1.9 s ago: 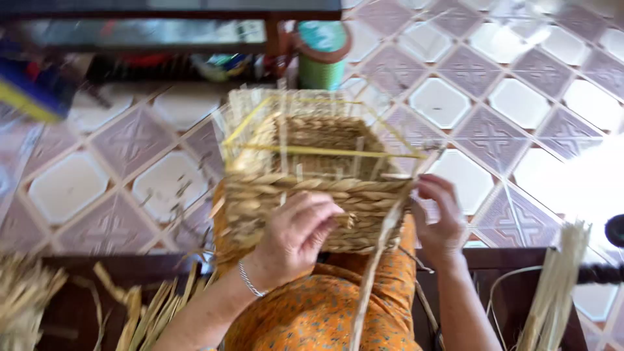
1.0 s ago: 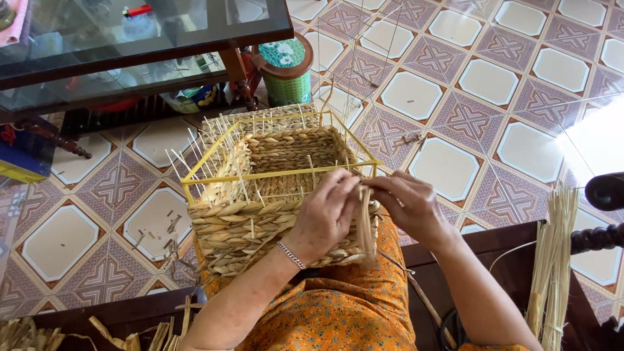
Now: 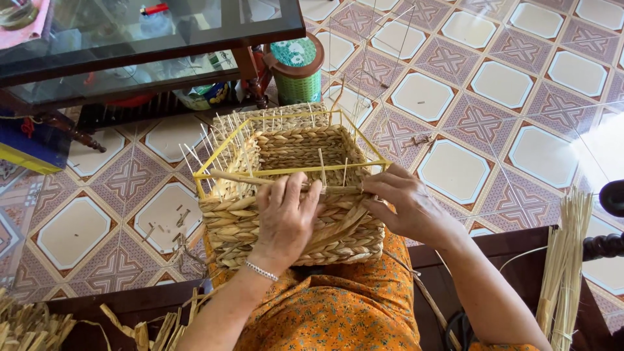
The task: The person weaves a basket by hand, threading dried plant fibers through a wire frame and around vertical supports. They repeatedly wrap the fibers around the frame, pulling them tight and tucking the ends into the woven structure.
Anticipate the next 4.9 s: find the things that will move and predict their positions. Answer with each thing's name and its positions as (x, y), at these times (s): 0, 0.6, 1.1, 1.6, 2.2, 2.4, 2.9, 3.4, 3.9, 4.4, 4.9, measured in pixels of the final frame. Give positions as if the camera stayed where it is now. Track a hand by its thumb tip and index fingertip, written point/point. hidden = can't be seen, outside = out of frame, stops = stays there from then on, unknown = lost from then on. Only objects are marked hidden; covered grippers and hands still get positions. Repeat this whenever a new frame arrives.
dried plant fiber strands: (317, 191) (329, 219) (325, 199) (311, 197) (322, 207) (315, 205) (304, 211) (267, 214) (298, 216) (326, 212) (304, 230)
left hand: (317, 200)/(319, 182) (306, 220)/(304, 208) (305, 204)/(311, 188) (345, 192)/(344, 172) (306, 203)/(309, 186) (280, 208)/(280, 203) (306, 237)/(298, 223) (310, 226)/(306, 217) (337, 173)/(327, 153) (320, 216)/(319, 208) (285, 219)/(282, 218)
right hand: (366, 199)/(362, 186) (362, 180)/(370, 169) (358, 203)/(351, 187) (365, 192)/(359, 184) (354, 195)/(350, 186) (350, 187)/(355, 189) (344, 187)/(336, 181) (347, 195)/(343, 188) (348, 194)/(344, 186) (337, 200)/(333, 190) (336, 189)/(337, 190)

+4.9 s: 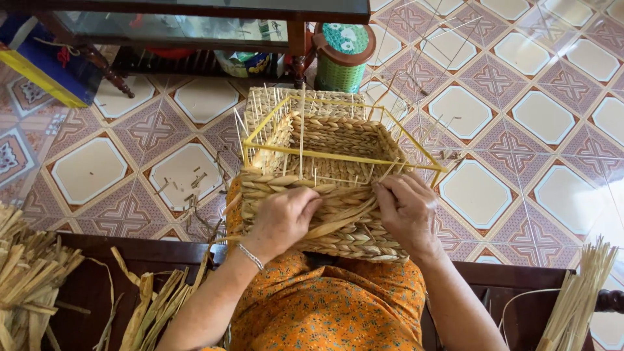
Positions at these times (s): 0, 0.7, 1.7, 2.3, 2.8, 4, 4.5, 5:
woven basket with yellow wire frame: (330, 179) (327, 185) (332, 179) (341, 181) (343, 180) (340, 183) (343, 187) (346, 184)
dried plant fiber strands: (336, 216) (325, 224) (329, 222) (292, 205) (315, 198) (321, 211) (336, 199) (315, 209)
short thin pale stick: hidden hidden (200, 202) (396, 230) (399, 159) hidden hidden hidden
left hand: (319, 201)/(315, 199) (193, 206)/(193, 205) (195, 212)/(194, 211) (371, 195)/(377, 189) (339, 222)/(340, 209) (367, 200)/(363, 197) (323, 201)/(317, 178) (274, 218)/(278, 216)
right hand: (379, 183)/(380, 185) (386, 177)/(391, 180) (394, 186)/(394, 185) (389, 208)/(393, 204) (388, 180)/(399, 166) (378, 192)/(377, 184) (368, 204)/(370, 192) (373, 188)/(380, 191)

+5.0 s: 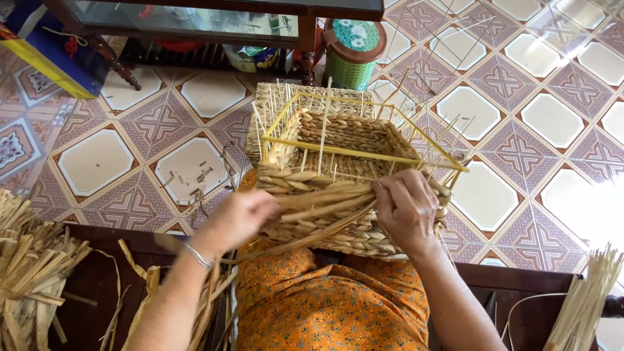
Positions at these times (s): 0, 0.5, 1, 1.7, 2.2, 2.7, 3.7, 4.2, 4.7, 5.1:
woven basket with yellow wire frame: (348, 177) (347, 177) (350, 177) (346, 176) (352, 175) (351, 181) (336, 182) (337, 180) (336, 181) (336, 186)
dried plant fiber strands: (317, 203) (314, 193) (278, 215) (338, 294) (351, 279) (340, 269) (364, 218) (334, 175) (346, 189) (346, 201)
left hand: (275, 210)/(279, 209) (324, 247)/(315, 232) (250, 230)/(238, 213) (334, 225)/(347, 219) (358, 226)/(363, 206) (322, 116)/(328, 113) (323, 147)/(318, 129) (268, 102)/(270, 92) (343, 176)/(348, 173) (348, 201)/(356, 201)
right hand: (375, 182)/(382, 185) (369, 183)/(367, 181) (362, 207)/(358, 193) (369, 214)/(372, 204) (375, 214)/(374, 207) (371, 219)/(371, 213) (368, 221)/(380, 218) (363, 221)/(371, 212) (381, 229)/(401, 205) (358, 209)/(361, 193)

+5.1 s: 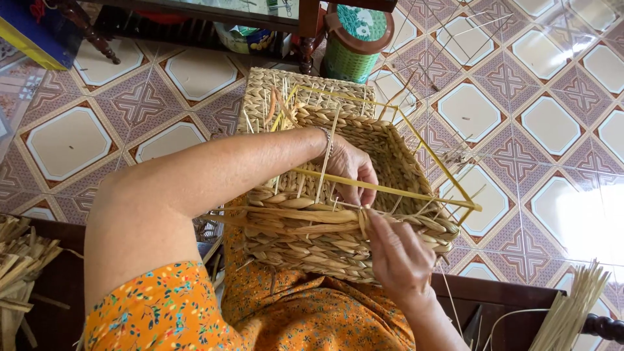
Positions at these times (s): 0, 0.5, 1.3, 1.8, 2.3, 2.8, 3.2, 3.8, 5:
woven basket with yellow wire frame: (346, 195) (345, 192) (346, 190) (336, 182) (346, 189) (342, 185) (347, 186) (344, 191) (360, 188)
dried plant fiber strands: (356, 213) (348, 213) (337, 197) (312, 184) (322, 203) (318, 195) (324, 196) (328, 196) (313, 196)
left hand: (357, 210)/(364, 209) (358, 211)/(364, 212) (331, 183)/(328, 168) (322, 162)/(317, 151) (351, 190)/(346, 191) (343, 182)/(337, 176) (350, 177)/(351, 173) (329, 168)/(331, 168) (312, 156)/(305, 160)
right hand: (371, 226)/(377, 211) (365, 228)/(367, 213) (373, 225)/(381, 208) (361, 285)/(351, 279) (381, 220)/(383, 206) (367, 204)/(371, 181) (365, 199)/(367, 191) (384, 209)/(383, 181) (353, 191)/(345, 183)

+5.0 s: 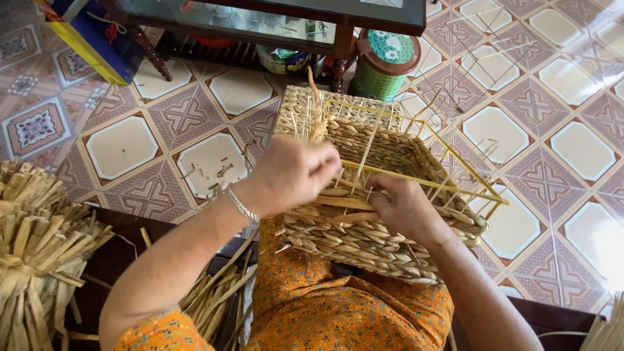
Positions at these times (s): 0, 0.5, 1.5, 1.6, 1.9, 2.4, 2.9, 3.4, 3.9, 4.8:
woven basket with yellow wire frame: (380, 195) (384, 191) (378, 195) (376, 195) (383, 183) (385, 196) (391, 194) stops
dried plant fiber strands: (336, 200) (359, 205) (356, 205) (361, 203) (404, 165) (362, 234) (319, 196) (368, 234) (337, 172) (350, 193)
long thin pale stick: (368, 149) (368, 149) hidden hidden hidden (350, 231) (377, 155) stops
left hand: (338, 161)/(331, 164) (333, 192)/(338, 185) (406, 173)/(411, 167) (429, 180)/(433, 173) (433, 237)/(443, 232) (330, 283)/(351, 252) (300, 218)/(302, 209) (344, 243)/(341, 244) (373, 235)/(373, 222) (343, 191)/(342, 170)
right hand: (374, 198)/(366, 190) (397, 205)/(394, 193) (399, 201)/(397, 193) (400, 202)/(399, 194) (399, 201)/(398, 185) (388, 206)/(384, 194) (379, 191)/(384, 183) (376, 196)/(376, 186) (391, 196)/(388, 187) (375, 203)/(375, 190)

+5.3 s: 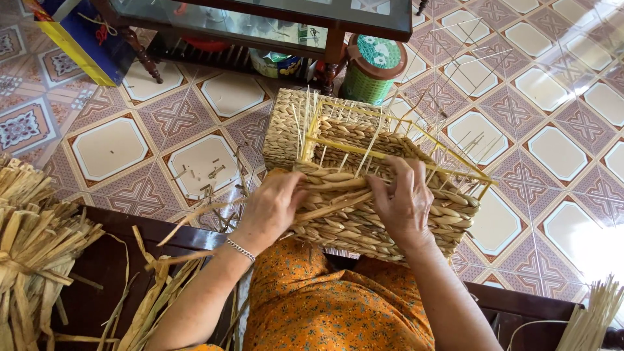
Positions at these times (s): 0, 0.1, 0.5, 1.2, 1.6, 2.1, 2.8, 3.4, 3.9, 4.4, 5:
dried plant fiber strands: (331, 205) (333, 205) (331, 191) (314, 181) (328, 222) (324, 202) (334, 215) (303, 217) (284, 208) (298, 184) (340, 195)
long thin pale stick: (371, 146) (371, 146) (371, 146) (371, 146) (373, 152) (376, 159) (326, 219) (303, 184) (299, 176) (367, 168) hidden
left hand: (309, 197)/(306, 191) (310, 197)/(304, 185) (322, 194)/(320, 182) (357, 183)/(349, 176) (350, 234)/(356, 206) (356, 196)/(356, 180) (356, 214)/(352, 204) (314, 198)/(325, 172) (312, 194)/(314, 166) (269, 179)/(260, 157) (333, 189)/(331, 182)
right hand: (372, 175)/(389, 161) (374, 172)/(371, 169) (362, 195)/(359, 179) (373, 181)/(374, 174) (355, 179)/(357, 175) (371, 179)/(372, 173) (356, 176)/(358, 175) (340, 195)/(347, 182) (341, 187)/(343, 184) (358, 191)/(361, 188) (362, 185)/(368, 186)

